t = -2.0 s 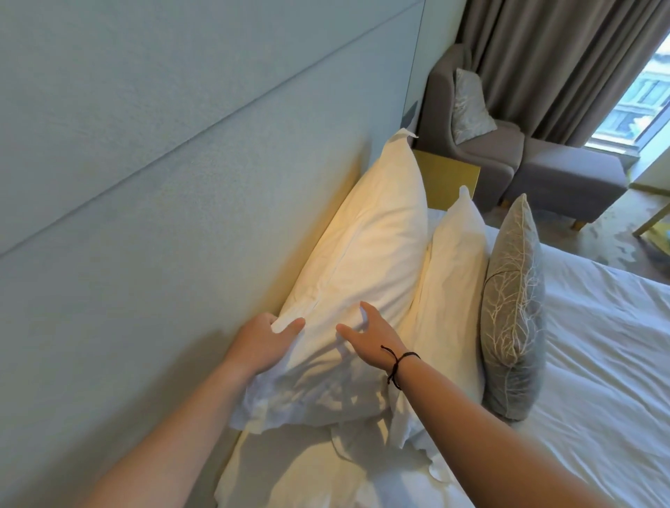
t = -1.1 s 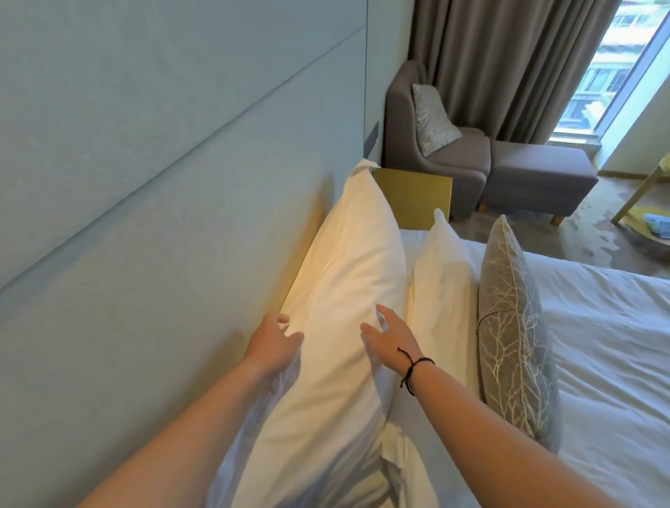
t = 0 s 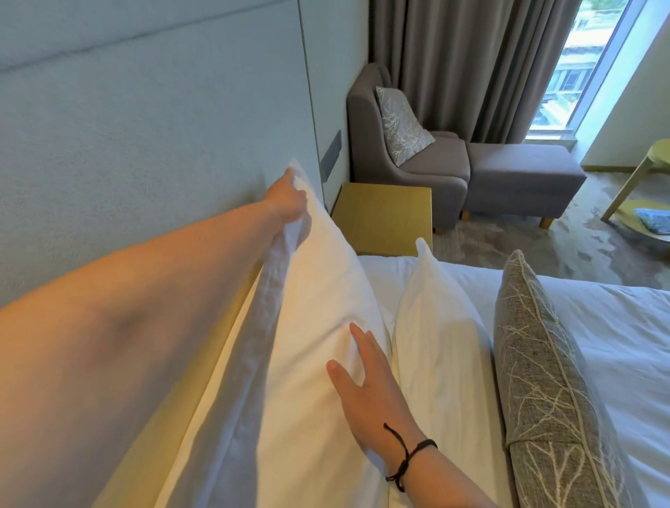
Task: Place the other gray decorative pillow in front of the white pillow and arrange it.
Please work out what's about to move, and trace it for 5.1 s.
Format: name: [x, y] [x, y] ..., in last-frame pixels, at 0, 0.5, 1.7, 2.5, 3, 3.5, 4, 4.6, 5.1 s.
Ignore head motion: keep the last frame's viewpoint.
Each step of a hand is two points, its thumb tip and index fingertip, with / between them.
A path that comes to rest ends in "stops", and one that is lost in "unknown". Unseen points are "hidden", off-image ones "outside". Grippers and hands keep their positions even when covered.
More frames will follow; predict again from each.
large white pillow: [298, 361] [292, 379] outside outside outside outside outside [252, 468] [252, 496]
left hand: [297, 190]/[287, 167] [275, 271]/[275, 288] [120, 475]/[121, 461] outside outside outside outside [229, 326]/[218, 337] [308, 387]/[297, 351]
right hand: [332, 360]/[353, 321] [335, 384]/[361, 341] outside [240, 427]/[197, 433] [224, 361]/[219, 380] [213, 395]/[205, 365] outside/[273, 459] outside/[318, 459] outside

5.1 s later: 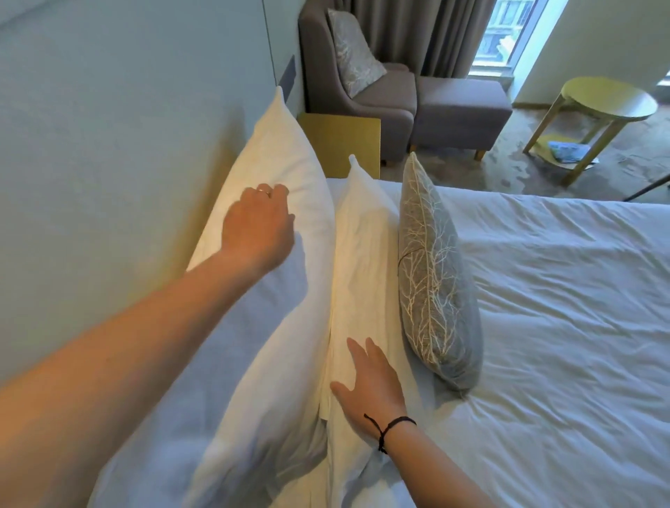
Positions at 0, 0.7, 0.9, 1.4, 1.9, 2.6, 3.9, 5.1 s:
large white pillow: [256, 288] [251, 307] stops
smaller white pillow: [366, 299] [371, 321] [371, 321] [378, 330] [369, 329] [360, 333] [363, 275] [372, 296]
gray branch-patterned pillow: [438, 272] [438, 272] [438, 272] [438, 272] [438, 272] [438, 272] [438, 272] [437, 298]
left hand: [288, 212]/[279, 196] [352, 328]/[335, 318] [351, 316]/[343, 328] [343, 315]/[334, 338] [333, 423]/[322, 457] [301, 473]/[289, 480] [335, 176]/[338, 172] [430, 311]/[426, 311]
right hand: [335, 377]/[351, 335] [366, 421]/[388, 377] [373, 405]/[396, 370] [366, 404]/[393, 368] [346, 406]/[346, 373] [327, 409]/[323, 388] [344, 317]/[344, 285] [456, 281]/[462, 273]

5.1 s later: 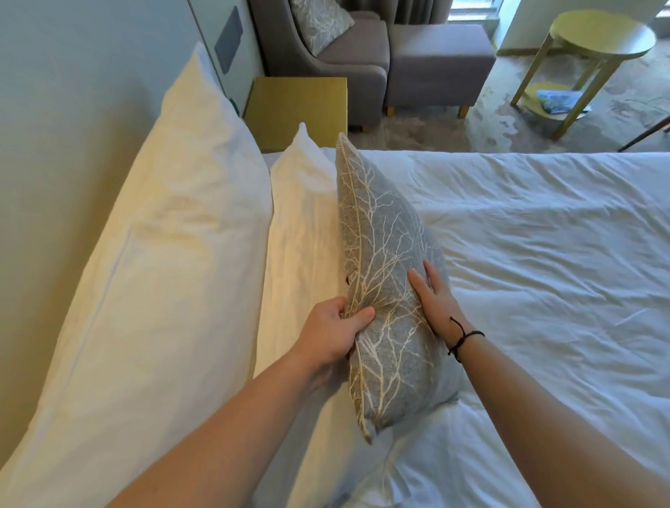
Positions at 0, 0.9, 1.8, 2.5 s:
smaller white pillow: [304, 299] [304, 299] [277, 344] [263, 399]
gray branch-patterned pillow: [393, 288] [346, 287] [363, 286] [359, 297]
left hand: [374, 311]/[372, 310] [315, 299]/[290, 326] outside outside
right hand: [409, 269]/[422, 255] [358, 277]/[370, 268] [291, 382]/[352, 306] [300, 420]/[337, 330]

